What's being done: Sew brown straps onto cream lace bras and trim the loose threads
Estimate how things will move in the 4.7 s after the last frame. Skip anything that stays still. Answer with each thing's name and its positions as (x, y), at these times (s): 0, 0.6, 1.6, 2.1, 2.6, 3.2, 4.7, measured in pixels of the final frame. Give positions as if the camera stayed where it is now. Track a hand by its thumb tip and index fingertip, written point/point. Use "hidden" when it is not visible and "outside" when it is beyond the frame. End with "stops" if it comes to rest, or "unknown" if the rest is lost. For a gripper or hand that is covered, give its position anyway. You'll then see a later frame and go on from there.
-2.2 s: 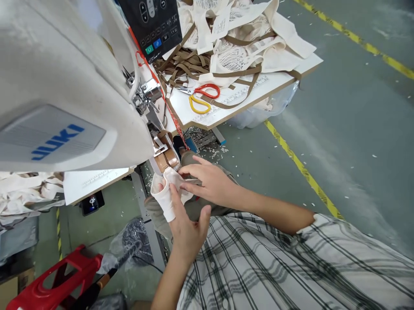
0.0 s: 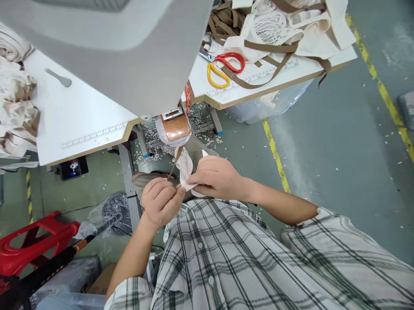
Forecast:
cream fabric piece with brown strap: (186, 170) (185, 170) (188, 173) (182, 169) (167, 175) (164, 178) (173, 168)
red and yellow scissors: (219, 65) (219, 65) (219, 65) (219, 65) (222, 68) (264, 123) (200, 181)
left hand: (181, 187)/(185, 195) (183, 187)/(187, 193) (178, 177)/(177, 181) (176, 173)/(176, 182) (167, 179)/(170, 181) (167, 179)/(167, 180) (176, 177)/(177, 175)
right hand: (190, 183)/(189, 183) (191, 181)/(189, 184) (184, 181)/(186, 179) (209, 100)/(207, 93) (212, 76)/(235, 54) (247, 138)/(246, 109) (195, 186)/(186, 167)

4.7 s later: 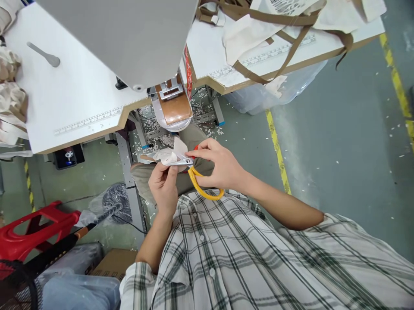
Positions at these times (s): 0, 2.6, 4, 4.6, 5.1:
red and yellow scissors: (199, 171) (226, 37) stops
black thread snips on red cord: hidden (272, 124) (177, 163) (185, 164) (180, 165)
left hand: (175, 165)/(175, 163) (147, 158)/(149, 157) (159, 161)/(159, 159) (161, 162)/(161, 159) (164, 162)/(163, 159)
right hand: (194, 175)/(185, 155) (260, 108)/(253, 110) (171, 165)/(174, 170) (179, 166)/(180, 172) (176, 165)/(176, 167)

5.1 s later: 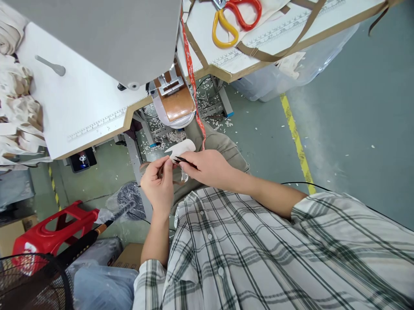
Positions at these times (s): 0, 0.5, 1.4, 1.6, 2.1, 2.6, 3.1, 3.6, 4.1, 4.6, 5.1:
cream fabric piece with brown strap: (180, 151) (179, 160) (176, 158) (178, 161) (171, 163) (177, 164) (178, 163) (177, 164) (183, 160) (179, 164) (180, 162)
black thread snips on red cord: (186, 162) (200, 150) (202, 148) (207, 139) (268, 110) (185, 165) (185, 160) (185, 161) (198, 154) (185, 176) (184, 175)
left hand: (169, 160)/(169, 158) (167, 162)/(168, 161) (166, 161)/(166, 160) (163, 163)/(163, 162) (163, 169)/(161, 164) (170, 179)/(173, 178) (174, 178)/(173, 176) (176, 174)/(173, 172) (177, 172)/(177, 167) (176, 177)/(177, 173) (176, 177)/(177, 171)
right hand: (182, 162)/(182, 164) (187, 158)/(188, 155) (192, 152)/(196, 153) (205, 145)/(205, 142) (260, 115)/(259, 112) (174, 169)/(178, 177) (175, 170)/(182, 174) (175, 169)/(184, 173) (195, 153)/(193, 162) (182, 170)/(186, 184) (182, 170)/(187, 184)

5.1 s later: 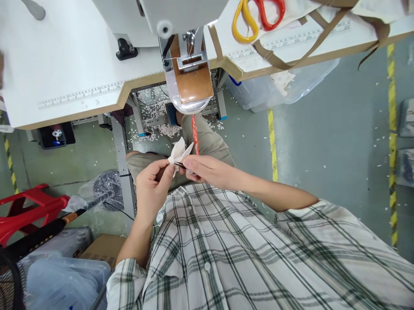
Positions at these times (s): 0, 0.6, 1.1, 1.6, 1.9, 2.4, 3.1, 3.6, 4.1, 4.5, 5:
cream fabric piece with brown strap: (179, 152) (182, 153) (183, 154) (179, 151) (179, 148) (179, 151) (180, 158) (180, 155) (183, 152) (187, 145) (172, 151)
red and yellow scissors: (252, 12) (252, 12) (252, 12) (252, 12) (252, 12) (252, 12) (252, 12) (252, 12) (252, 12) (245, 1) outside
black thread snips on red cord: (183, 166) (184, 168) (185, 171) (193, 164) (187, 166) (197, 155) (188, 152) (188, 148) (234, 127) hidden hidden
left hand: (173, 167)/(174, 162) (177, 169)/(178, 169) (178, 171)/(178, 171) (171, 163)/(176, 163) (173, 163)/(176, 162) (174, 163)/(176, 163) (177, 164)/(179, 165) (176, 162)/(177, 161) (173, 158)/(174, 165) (179, 156)/(175, 160) (171, 160)/(171, 160)
right hand: (183, 160)/(184, 176) (181, 161)/(185, 177) (180, 164)/(186, 176) (183, 169)/(180, 162) (183, 168)/(174, 161) (182, 157)/(180, 155) (178, 157)/(182, 161) (177, 154)/(180, 158) (236, 125)/(235, 120) (252, 15)/(257, 4) (283, 3)/outside

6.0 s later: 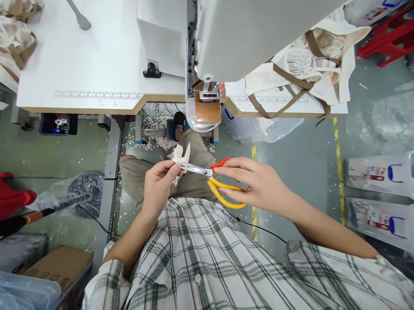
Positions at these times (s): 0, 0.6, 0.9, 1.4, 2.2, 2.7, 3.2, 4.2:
cream fabric piece with brown strap: (180, 158) (180, 159) (179, 159) (178, 157) (179, 158) (181, 161) (181, 159) (202, 160)
red and yellow scissors: (218, 177) (216, 176) (213, 175) (208, 175) (205, 177) (219, 172) (265, 83) (297, 49)
left hand: (179, 164)/(181, 164) (179, 166)/(181, 168) (179, 166)/(181, 166) (178, 166)/(178, 167) (177, 166)/(178, 167) (175, 165)/(174, 170) (172, 156)/(161, 167) (203, 161)/(195, 143)
right hand: (223, 185)/(213, 171) (221, 183)/(209, 171) (216, 182)/(208, 170) (212, 182)/(206, 170) (208, 187)/(202, 173) (222, 177)/(215, 167) (261, 90)/(269, 78) (216, 148)/(210, 152)

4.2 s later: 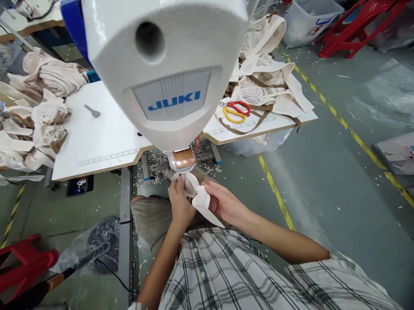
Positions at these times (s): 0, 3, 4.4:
cream fabric piece with brown strap: (197, 195) (177, 170) (179, 168)
left hand: (201, 194)/(191, 178) (189, 179)/(180, 157) (187, 178)/(179, 158)

